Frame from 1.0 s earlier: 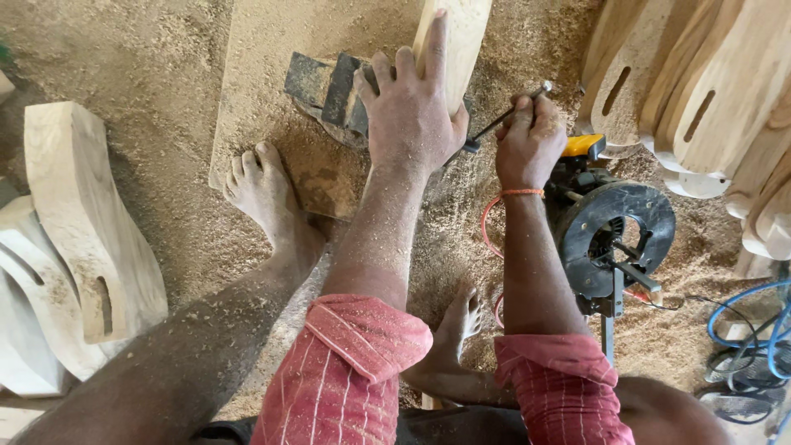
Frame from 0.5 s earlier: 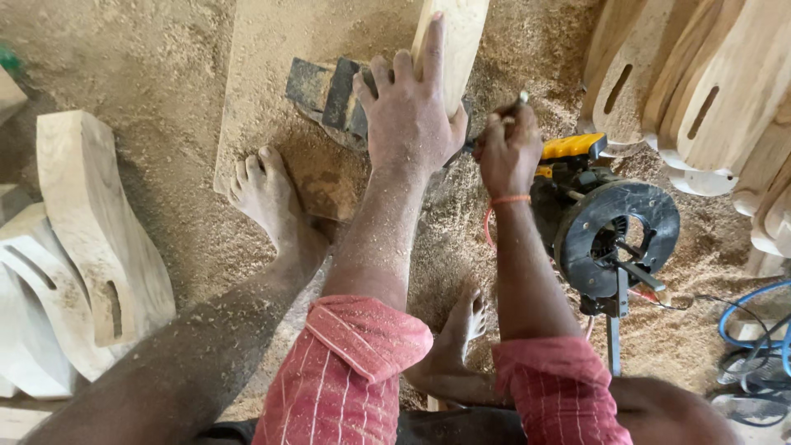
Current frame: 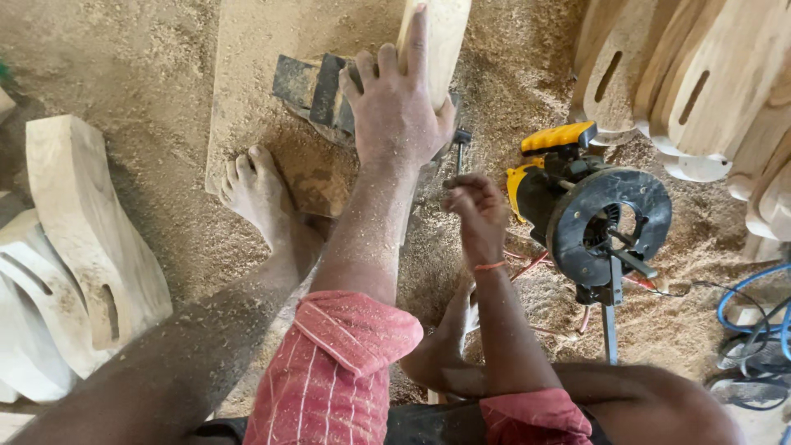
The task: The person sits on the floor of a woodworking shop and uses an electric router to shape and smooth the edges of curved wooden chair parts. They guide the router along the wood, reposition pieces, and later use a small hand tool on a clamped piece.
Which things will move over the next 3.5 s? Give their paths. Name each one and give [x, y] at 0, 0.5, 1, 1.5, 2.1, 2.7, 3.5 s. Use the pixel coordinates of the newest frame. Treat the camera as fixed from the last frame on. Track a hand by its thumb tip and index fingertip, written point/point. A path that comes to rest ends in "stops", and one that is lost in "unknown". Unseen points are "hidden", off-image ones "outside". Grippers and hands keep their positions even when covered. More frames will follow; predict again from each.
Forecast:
metal vise handle rod: [460, 163] [451, 156] [441, 192] [501, 123] [497, 107] [474, 104] [448, 150]
left hand: [441, 93]/[411, 10] [435, 95]/[408, 14] [435, 94]/[408, 13] [442, 95]/[413, 11] [443, 96]/[414, 10] [439, 93]/outside [439, 86]/outside
right hand: [455, 186]/[456, 177] [429, 164]/[433, 157] [433, 208]/[434, 195] [530, 107]/[516, 118] [523, 74]/[517, 93] [486, 56]/[496, 61] [429, 172]/[428, 166]

